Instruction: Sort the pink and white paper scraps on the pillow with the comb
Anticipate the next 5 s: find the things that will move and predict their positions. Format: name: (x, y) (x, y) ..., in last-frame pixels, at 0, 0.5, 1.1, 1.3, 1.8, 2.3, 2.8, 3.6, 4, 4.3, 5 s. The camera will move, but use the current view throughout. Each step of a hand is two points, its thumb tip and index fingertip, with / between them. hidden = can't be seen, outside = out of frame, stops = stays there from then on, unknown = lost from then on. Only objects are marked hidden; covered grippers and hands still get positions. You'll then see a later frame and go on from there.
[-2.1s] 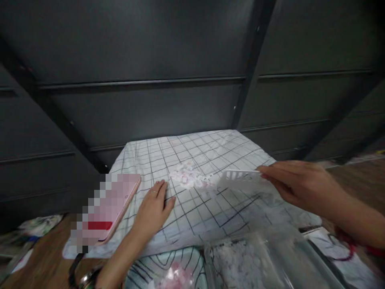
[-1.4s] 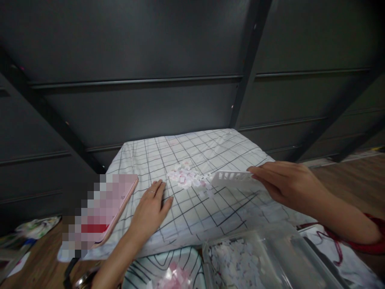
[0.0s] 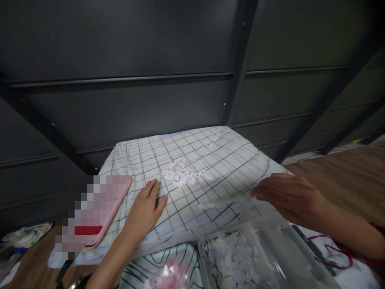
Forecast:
white slotted plastic comb: (227, 205) (229, 210) (235, 169) (232, 168) (232, 181) (220, 192) (216, 185) (216, 218) (214, 205) (219, 195) (222, 190)
right hand: (271, 195)/(254, 198) (259, 198)/(247, 202) (265, 166)/(248, 166) (260, 164)/(246, 166) (267, 178)/(250, 180) (254, 184)/(237, 186) (244, 180)/(233, 183) (262, 210)/(234, 217) (253, 202)/(233, 202) (253, 195)/(236, 194) (255, 188)/(239, 188)

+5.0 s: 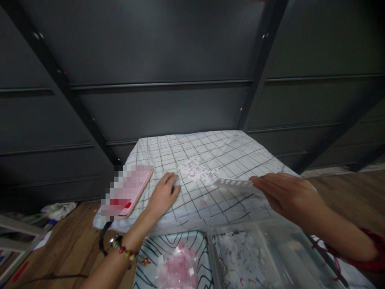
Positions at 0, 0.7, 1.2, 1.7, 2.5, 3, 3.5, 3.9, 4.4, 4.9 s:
white slotted plastic comb: (235, 185) (232, 195) (232, 181) (232, 171) (233, 191) (240, 196) (202, 186) (213, 187) (196, 197) (198, 210)
left hand: (178, 185)/(180, 177) (178, 185)/(179, 177) (181, 189)/(183, 179) (195, 190)/(196, 179) (187, 193)/(189, 182) (185, 196)/(188, 184) (175, 192)/(181, 181) (166, 194)/(174, 183) stops
right hand: (266, 184)/(251, 184) (264, 195)/(248, 194) unknown

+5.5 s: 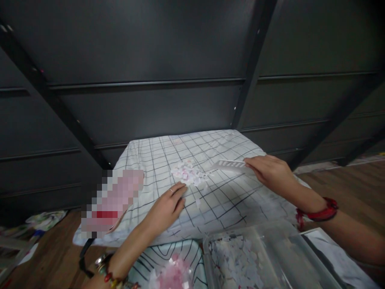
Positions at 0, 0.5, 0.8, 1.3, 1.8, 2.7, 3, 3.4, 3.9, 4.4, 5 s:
white slotted plastic comb: (230, 166) (225, 175) (216, 174) (221, 182) (215, 176) (220, 180) (202, 181) (193, 187) (188, 200) (206, 205) (226, 205)
small bunch of white paper scraps: hidden (203, 185) (203, 185) (204, 199) (204, 200) (200, 198) (196, 203) stops
left hand: (183, 199)/(189, 189) (179, 197)/(184, 187) (179, 198)/(183, 187) (178, 198)/(183, 188) (178, 198)/(184, 189) (178, 198)/(184, 188) (173, 194)/(179, 185) (163, 192)/(168, 183) (157, 198)/(163, 189) (158, 202)/(164, 192) (171, 203)/(178, 192)
right hand: (251, 166)/(244, 165) (242, 170)/(237, 171) (239, 169)/(234, 171) (237, 171)/(231, 175) (236, 169)/(228, 172) (244, 171)/(234, 176) (231, 171)/(219, 178) (219, 177)/(213, 185) (215, 195)/(203, 198) (242, 208)/(226, 208) (270, 208)/(251, 212)

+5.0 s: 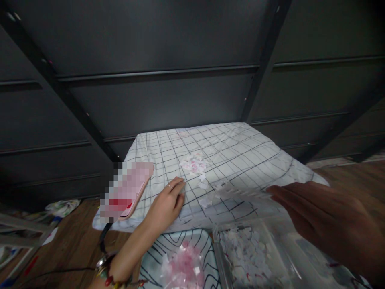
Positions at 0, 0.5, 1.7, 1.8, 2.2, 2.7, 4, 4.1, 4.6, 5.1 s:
white slotted plastic comb: (242, 195) (226, 184) (200, 218) (218, 191) (224, 178) (231, 179) (213, 177) (216, 179) (221, 176) (229, 175)
left hand: (182, 193)/(187, 183) (178, 191)/(182, 181) (157, 195)/(171, 180) (162, 193)/(174, 180) (173, 189)/(185, 177) (173, 191)/(184, 180) stops
right hand: (291, 198)/(270, 202) (263, 182)/(246, 183) (247, 204)/(225, 210) (254, 185)/(237, 187) (251, 173)/(241, 173) (261, 173)/(250, 177) (238, 170)/(237, 183) (238, 169)/(241, 185) (239, 170)/(246, 186) (259, 173)/(246, 174)

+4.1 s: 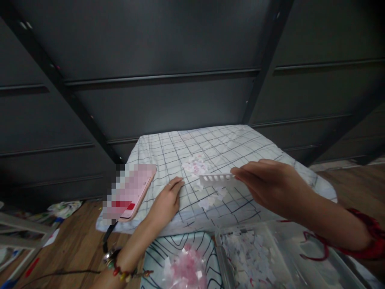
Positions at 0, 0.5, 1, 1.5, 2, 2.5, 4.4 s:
white slotted plastic comb: (218, 181) (224, 178) (232, 177) (215, 180) (215, 176) (216, 188) (222, 189)
right hand: (241, 172)/(243, 187) (242, 172)/(249, 188) (262, 176)/(249, 176) (241, 177)/(231, 181) (241, 174)/(234, 178) (247, 184)/(231, 183) (258, 183)/(241, 185)

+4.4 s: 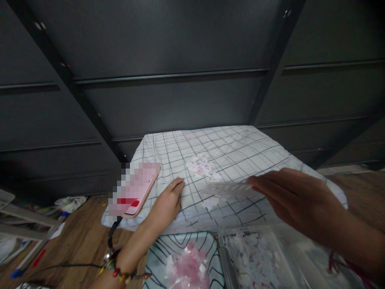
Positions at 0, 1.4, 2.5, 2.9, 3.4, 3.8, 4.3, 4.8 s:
white slotted plastic comb: (227, 189) (217, 179) (262, 181) (288, 189) (225, 158) (231, 162) (224, 162) (235, 176)
small bunch of white paper scraps: (215, 201) (218, 197) (271, 203) hidden hidden hidden hidden hidden
left hand: (175, 195)/(186, 182) (176, 192)/(185, 182) (186, 186)/(191, 177) (189, 182)/(194, 174) (184, 171)/(184, 163) (184, 172)/(184, 165) stops
right hand: (266, 185)/(248, 186) (242, 168)/(236, 173) (289, 171)/(280, 177) (327, 186)/(311, 189) (247, 152)/(234, 152) (255, 157)/(244, 159) (248, 155)/(235, 158) (264, 165)/(248, 169)

